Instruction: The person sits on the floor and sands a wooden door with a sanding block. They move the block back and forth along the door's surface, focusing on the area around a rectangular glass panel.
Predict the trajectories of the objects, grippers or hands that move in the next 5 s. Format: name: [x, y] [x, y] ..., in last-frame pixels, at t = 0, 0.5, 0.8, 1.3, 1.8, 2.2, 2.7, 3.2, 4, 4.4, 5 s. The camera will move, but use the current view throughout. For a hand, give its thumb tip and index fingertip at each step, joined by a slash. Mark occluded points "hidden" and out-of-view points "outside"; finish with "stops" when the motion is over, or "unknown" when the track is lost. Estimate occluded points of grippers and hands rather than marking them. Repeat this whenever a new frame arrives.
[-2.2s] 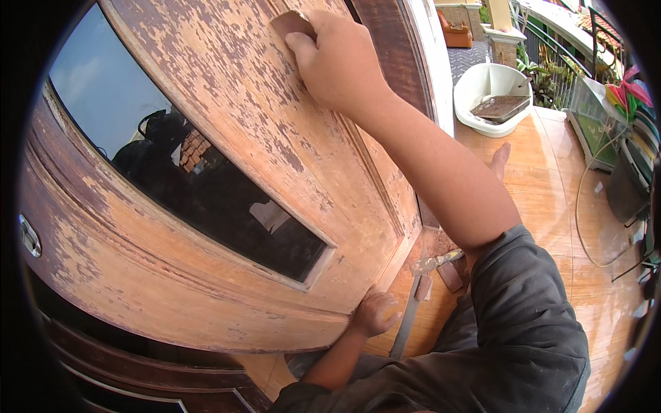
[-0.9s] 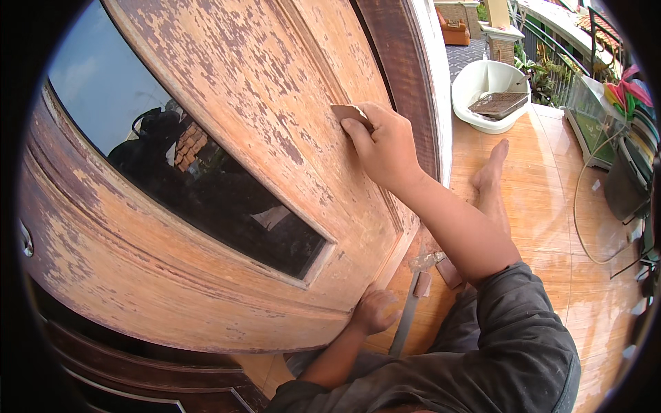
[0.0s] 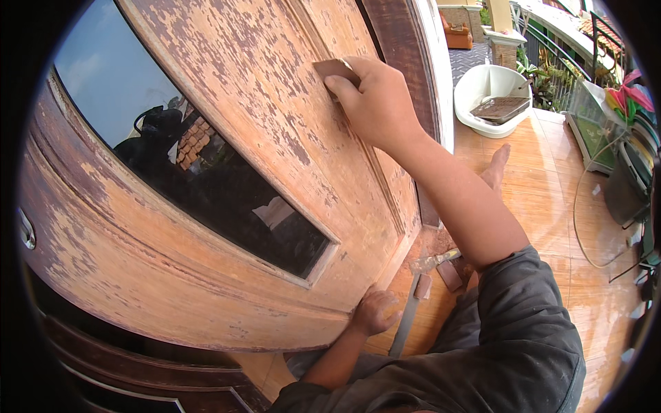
folded brown sandpaper: [335, 70] [333, 78] [296, 7] [313, 24] [308, 13] [331, 65] [333, 81] [325, 66] [376, 160] [366, 149] [376, 175]
right hand: [333, 78]/[332, 67] [326, 75]/[326, 66] [304, 28]/[310, 26] [322, 47]/[327, 41] [310, 35]/[316, 26] [334, 84]/[333, 75] [338, 94]/[336, 85] [336, 88]/[336, 81] [363, 154]/[359, 146] [358, 149]/[358, 144] [367, 169]/[365, 162]

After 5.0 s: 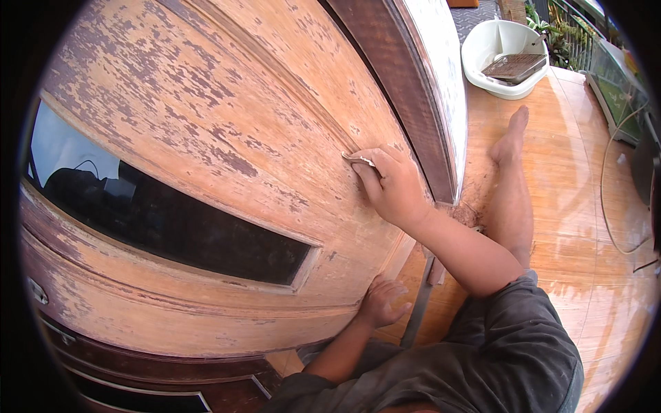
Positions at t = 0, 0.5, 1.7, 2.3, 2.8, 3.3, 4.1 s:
folded brown sandpaper: [360, 162] [369, 176] [306, 101] [338, 131] [302, 103] [339, 147] [383, 192]
right hand: [348, 157]/[346, 149] [358, 169]/[355, 161] [319, 123]/[315, 110] [337, 143]/[333, 132] [316, 126]/[315, 118] [347, 159]/[344, 152] [378, 186]/[377, 178]

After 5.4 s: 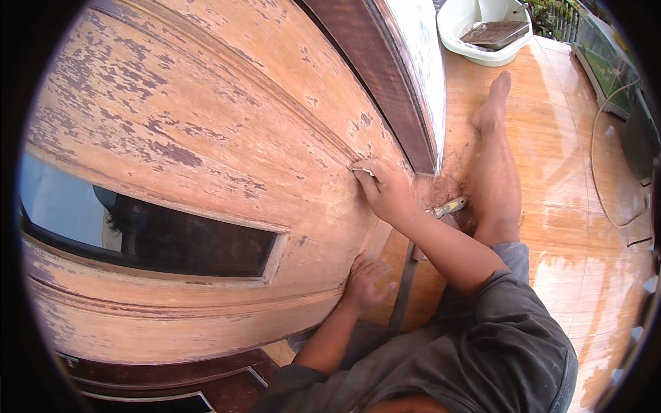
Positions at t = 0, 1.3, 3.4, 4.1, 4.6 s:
folded brown sandpaper: [362, 171] [387, 197] [382, 268] [381, 280] [383, 280]
left hand: [394, 283]/[388, 269] [395, 284]/[389, 269] [385, 268]/[385, 267] [375, 284]/[372, 281] [377, 284]/[374, 282]
right hand: [351, 167]/[348, 161] [385, 194]/[381, 187] [350, 236]/[355, 185] [168, 181]/[182, 59] [349, 223]/[351, 174]

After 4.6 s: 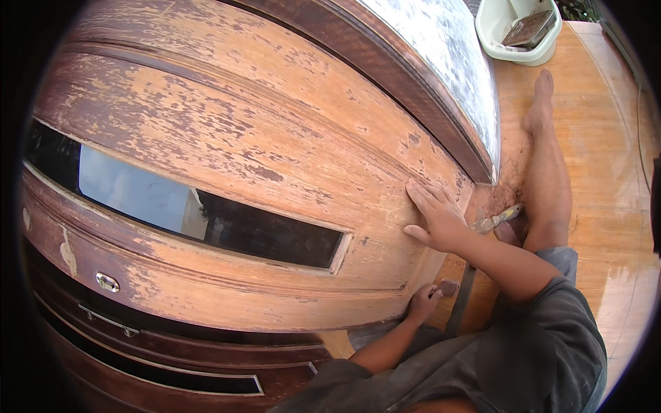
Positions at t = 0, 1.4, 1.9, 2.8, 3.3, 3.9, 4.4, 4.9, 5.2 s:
folded brown sandpaper: [446, 288] [453, 274] [450, 251] [454, 250] [452, 245] [452, 241] [445, 231] [440, 242] [445, 235]
left hand: [440, 291]/[438, 290] [453, 265]/[454, 267] [448, 256]/[445, 259] [448, 255]/[446, 247] [446, 252]/[439, 242] [450, 245]/[444, 239] [450, 247]/[449, 231] [444, 246]/[444, 237] [438, 239]/[440, 232]
right hand: [409, 230]/[410, 187] [459, 269]/[457, 264] [471, 234]/[469, 227] [469, 250]/[457, 238] [464, 248]/[457, 236] [462, 242]/[467, 234] [454, 245]/[452, 240] [447, 251]/[446, 240] [440, 239]/[443, 205]

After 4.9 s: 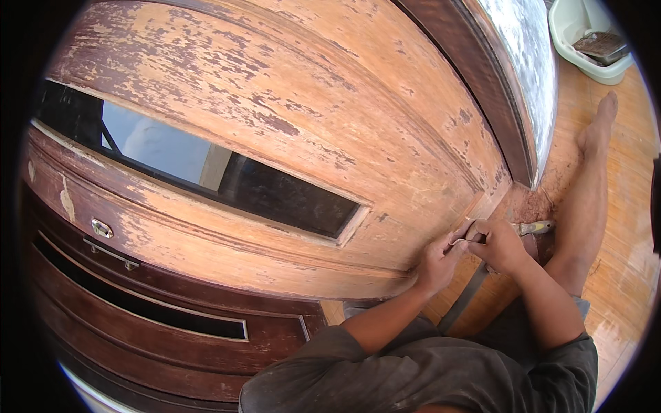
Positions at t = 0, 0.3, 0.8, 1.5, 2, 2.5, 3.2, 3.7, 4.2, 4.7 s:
folded brown sandpaper: [462, 235] [469, 230] [468, 224] [467, 220] [470, 218] [468, 224] [478, 219] [471, 228] [471, 189] [319, 26]
left hand: [464, 240]/[468, 231] [461, 233]/[464, 225] [458, 230]/[452, 208] [459, 227]/[457, 211] [467, 239]/[463, 210] [465, 233]/[460, 220] [465, 234]/[463, 223] [451, 224]/[454, 231] [459, 268]/[458, 246] [461, 277]/[463, 263]
right hand: [466, 247]/[469, 235] [464, 235]/[477, 198] [462, 242]/[465, 228] [475, 219]/[472, 205] [481, 218]/[481, 210] [467, 236]/[465, 216] [465, 226]/[464, 227] [458, 240]/[455, 232] [459, 196]/[456, 183] [334, 53]/[335, 42]

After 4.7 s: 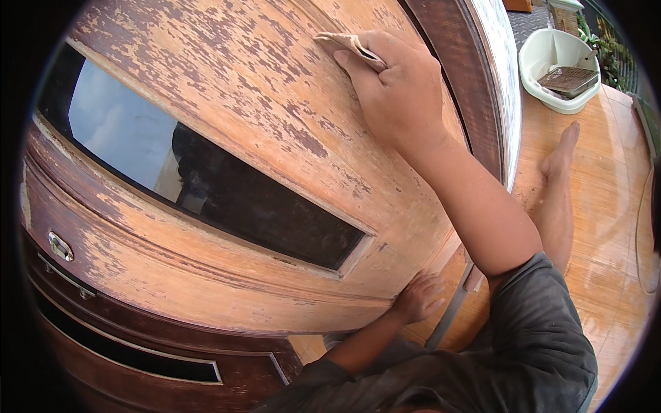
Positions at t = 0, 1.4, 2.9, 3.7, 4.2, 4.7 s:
folded brown sandpaper: [349, 47] [425, 151] [387, 100] [355, 40] [399, 99] [452, 218]
right hand: [358, 77]/[360, 67] [407, 142]/[402, 128] [391, 112]/[389, 99] [352, 56]/[352, 50] [395, 121]/[392, 110] [447, 217]/[450, 215]

